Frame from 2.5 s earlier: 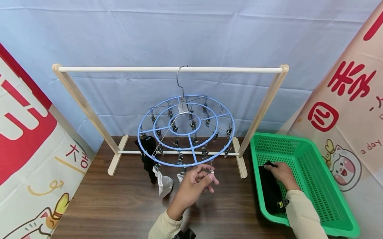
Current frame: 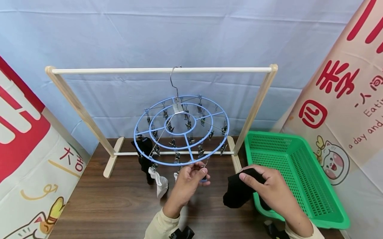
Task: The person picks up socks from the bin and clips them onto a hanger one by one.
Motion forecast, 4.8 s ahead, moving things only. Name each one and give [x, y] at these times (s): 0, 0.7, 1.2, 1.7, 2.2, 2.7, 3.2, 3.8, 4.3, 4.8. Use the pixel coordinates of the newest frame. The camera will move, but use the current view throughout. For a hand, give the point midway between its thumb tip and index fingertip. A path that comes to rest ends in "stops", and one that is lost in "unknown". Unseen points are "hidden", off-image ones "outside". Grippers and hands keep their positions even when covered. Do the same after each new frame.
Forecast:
black sock: [241, 189] [227, 193] [223, 195] [221, 194] [217, 192] [214, 191] [212, 192] [206, 190] [202, 197] [196, 197]
left hand: [211, 168] [209, 168] [208, 169] [207, 168] [206, 169] [207, 170] [207, 170] [208, 172] [206, 179] [197, 184]
right hand: [243, 174] [228, 183] [223, 185] [219, 186] [217, 184] [215, 183] [213, 182] [214, 182] [219, 183] [223, 180]

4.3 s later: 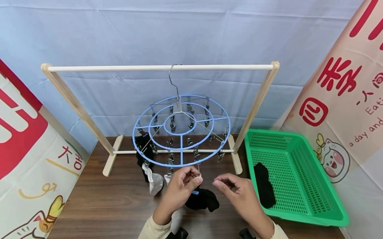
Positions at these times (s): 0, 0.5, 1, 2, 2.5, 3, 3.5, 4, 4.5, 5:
black sock: [202, 200] [194, 204] [183, 205] [183, 188] [168, 183] stops
left hand: [206, 178] [197, 184] [185, 184] [185, 178] [188, 174] [189, 169] [196, 166] [206, 163] [209, 163] [210, 166]
right hand: [219, 182] [223, 179] [225, 178] [264, 155] [265, 159] [265, 174] [264, 171] [263, 166] stops

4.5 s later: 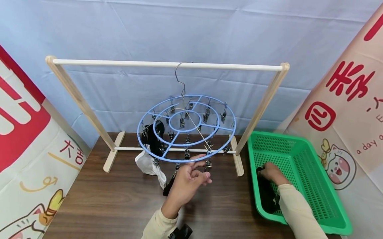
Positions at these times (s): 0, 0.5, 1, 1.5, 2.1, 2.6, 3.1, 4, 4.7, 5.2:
black sock: [267, 191] [268, 188] [268, 179] [269, 174] [267, 173] [250, 184] [230, 196] [219, 197] [214, 196] [212, 196]
right hand: [264, 169] [267, 170] [270, 163] [273, 160] [270, 160] [257, 167] [231, 181] [218, 183] [214, 182] [214, 181]

